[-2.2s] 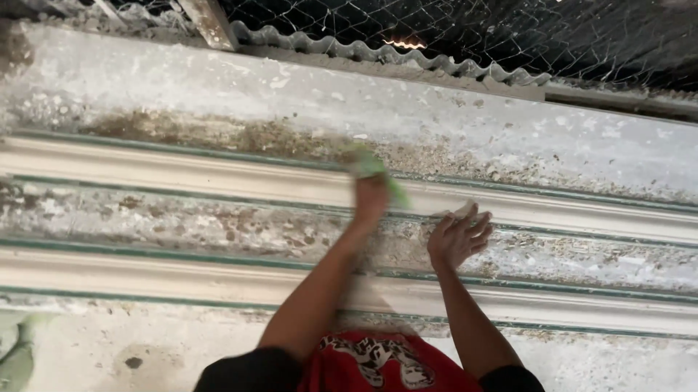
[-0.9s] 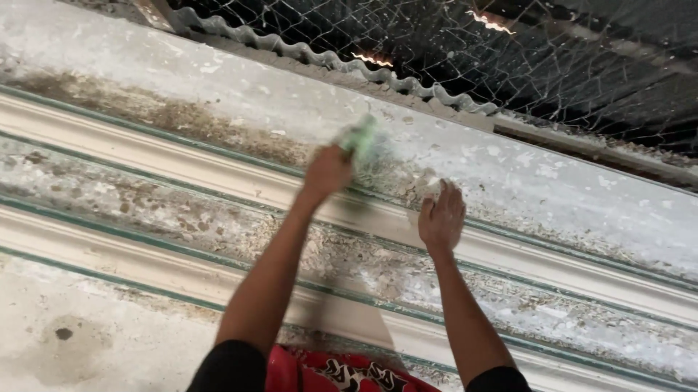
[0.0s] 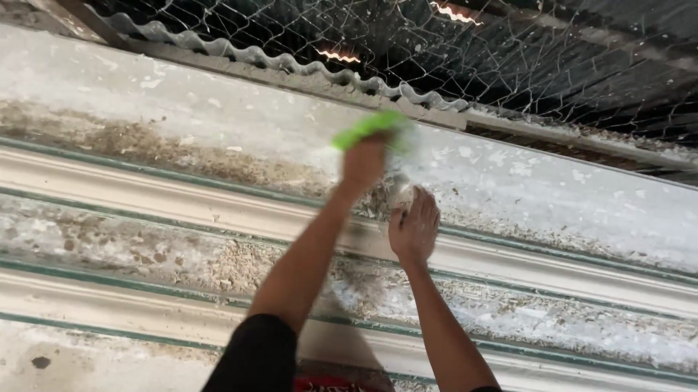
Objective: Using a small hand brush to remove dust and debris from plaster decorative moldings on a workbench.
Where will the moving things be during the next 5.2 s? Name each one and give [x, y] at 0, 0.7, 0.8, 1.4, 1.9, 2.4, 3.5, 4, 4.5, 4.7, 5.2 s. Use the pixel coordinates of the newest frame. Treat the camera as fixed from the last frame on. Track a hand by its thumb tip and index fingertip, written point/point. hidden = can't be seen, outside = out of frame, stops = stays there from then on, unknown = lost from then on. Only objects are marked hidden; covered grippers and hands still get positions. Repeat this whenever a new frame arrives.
green hand brush: [373, 133] [232, 198] [301, 217] [269, 256] [280, 262] [274, 256] [349, 205] [311, 162] [234, 196] [89, 260] [113, 252]
left hand: [384, 142]/[388, 136] [227, 206]/[226, 206] [304, 227]/[301, 218] [277, 269]/[251, 238] [308, 286]/[254, 254] [296, 294]/[289, 267] [367, 213]/[330, 182] [311, 151]/[287, 135] [201, 203]/[205, 199] [69, 260]/[11, 262] [106, 250]/[82, 246]
right hand: [400, 206]/[417, 187] [412, 204]/[423, 187] [412, 204]/[421, 187] [388, 268]/[379, 263] [371, 281]/[376, 267] [379, 288]/[389, 268] [424, 224]/[435, 207] [430, 226]/[442, 211] [426, 217]/[436, 204] [427, 221]/[428, 207] [340, 286]/[344, 273]

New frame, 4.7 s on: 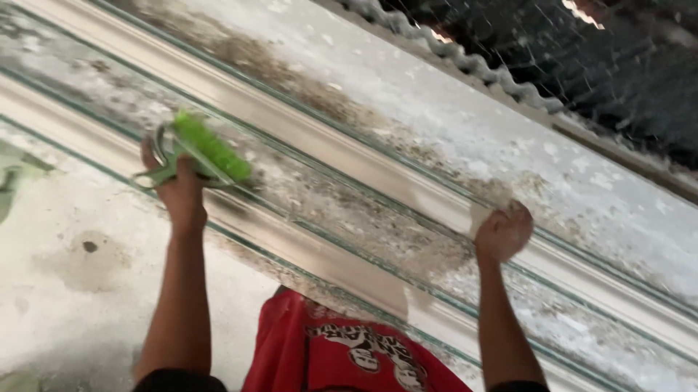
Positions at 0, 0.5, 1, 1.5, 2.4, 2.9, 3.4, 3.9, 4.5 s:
green hand brush: [202, 155] [224, 153] [280, 178] [282, 172] [144, 194] [166, 223] [319, 317] [292, 296] [286, 304]
left hand: [189, 148]/[145, 134] [223, 148]/[198, 141] [282, 182]/[263, 156] [267, 159]/[284, 175] [135, 197]/[120, 173] [147, 232]/[140, 202] [309, 340]/[311, 301] [297, 305]/[286, 278] [288, 309]/[265, 283]
right hand: [507, 216]/[512, 202] [406, 252]/[413, 240] [390, 253]/[397, 237] [394, 254]/[399, 238] [435, 324]/[422, 318] [378, 320]/[375, 316] [376, 293]/[377, 291] [393, 327]/[391, 318] [415, 334]/[404, 313]

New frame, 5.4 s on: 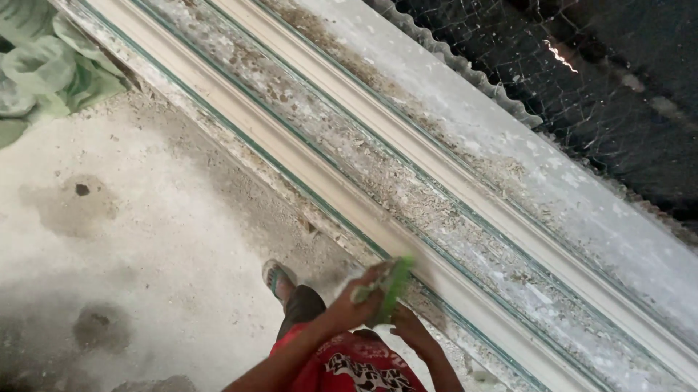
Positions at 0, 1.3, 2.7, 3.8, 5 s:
green hand brush: [388, 290] [416, 263] [381, 175] [389, 207] [419, 215]
left hand: [382, 290]/[392, 262] [422, 251]/[420, 221] [372, 154]/[371, 133] [396, 215]/[396, 199] [427, 228]/[419, 197]
right hand: [390, 317]/[383, 306] [429, 291]/[424, 286] [442, 270]/[454, 253] [452, 266]/[471, 252] [451, 266]/[469, 252]

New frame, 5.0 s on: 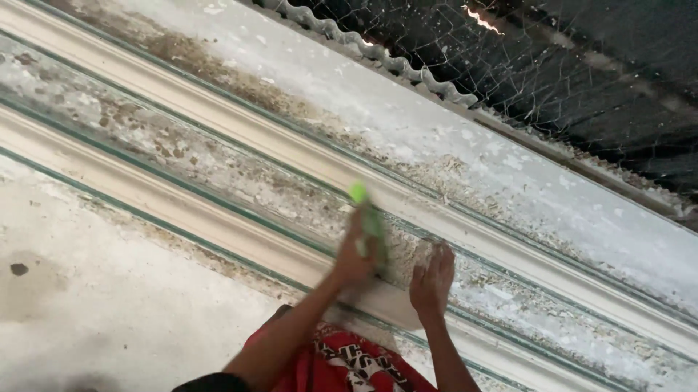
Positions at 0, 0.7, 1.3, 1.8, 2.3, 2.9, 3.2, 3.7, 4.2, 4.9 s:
green hand brush: [369, 226] [407, 271] [402, 276] [412, 239] [403, 199] [439, 187] [431, 146] [478, 167] [506, 200] [556, 199]
left hand: [379, 239]/[365, 205] [411, 271]/[399, 236] [403, 276]/[399, 242] [424, 250]/[418, 223] [411, 188]/[382, 166] [460, 187]/[434, 156] [415, 139]/[398, 113] [490, 171]/[480, 145] [502, 213]/[519, 201] [564, 196]/[547, 165]
right hand: [420, 262]/[435, 243] [424, 263]/[436, 245] [420, 266]/[433, 244] [421, 268]/[441, 247] [425, 268]/[443, 253] [424, 270]/[440, 252] [430, 277]/[445, 260] [498, 279]/[513, 264] [555, 263]/[575, 248] [560, 263]/[574, 249]

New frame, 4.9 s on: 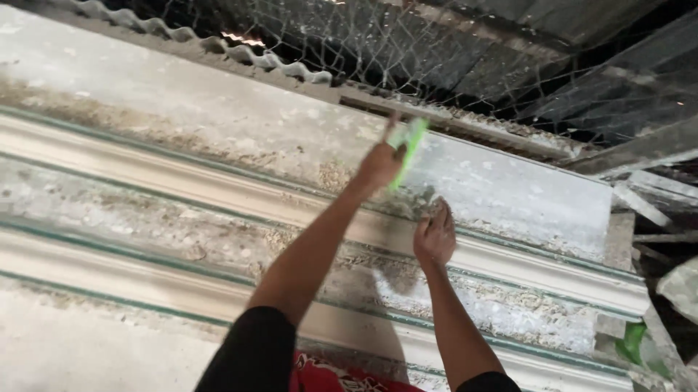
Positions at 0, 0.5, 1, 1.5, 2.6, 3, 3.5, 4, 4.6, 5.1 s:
green hand brush: [406, 150] [368, 178] [354, 182] [328, 181] [318, 144] [350, 150] [342, 232] [329, 241] [334, 261] [326, 256]
left hand: [408, 146]/[393, 118] [380, 184]/[359, 154] [366, 174]/[336, 152] [339, 191]/[332, 194] [332, 146]/[328, 135] [341, 175]/[345, 157] [330, 216]/[328, 198] [330, 232]/[313, 205] [337, 244]/[341, 268] [323, 260]/[303, 225]
right hand: [428, 215]/[441, 199] [429, 212]/[439, 194] [420, 208]/[431, 193] [420, 210]/[435, 191] [425, 212]/[435, 196] [417, 209]/[431, 193] [416, 220]/[420, 202] [412, 263]/[410, 274] [403, 271]/[415, 253] [395, 269]/[407, 251]

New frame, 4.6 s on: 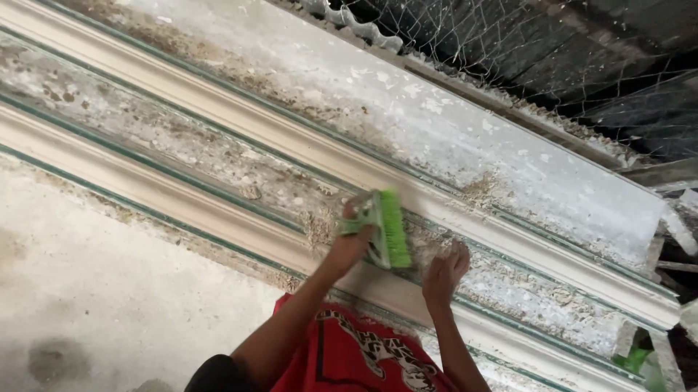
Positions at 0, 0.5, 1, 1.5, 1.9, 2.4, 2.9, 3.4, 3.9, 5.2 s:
green hand brush: [382, 229] [375, 222] [348, 223] [376, 228] [242, 203] [247, 219] [198, 242] [190, 242] [185, 233] [185, 240]
left hand: [389, 211]/[386, 237] [371, 225]/[357, 188] [351, 228]/[325, 188] [376, 232]/[373, 198] [239, 196]/[216, 192] [249, 216]/[216, 193] [189, 246]/[163, 224] [180, 241]/[159, 214] [175, 235]/[156, 207] [178, 241]/[161, 210]
right hand: [440, 253]/[455, 238] [432, 250]/[447, 235] [435, 250]/[447, 233] [436, 246]/[448, 234] [447, 251]/[475, 237] [375, 219]/[378, 220] [273, 189]/[271, 175] [274, 194]/[276, 184] [264, 183]/[270, 179] [267, 174]/[265, 173]

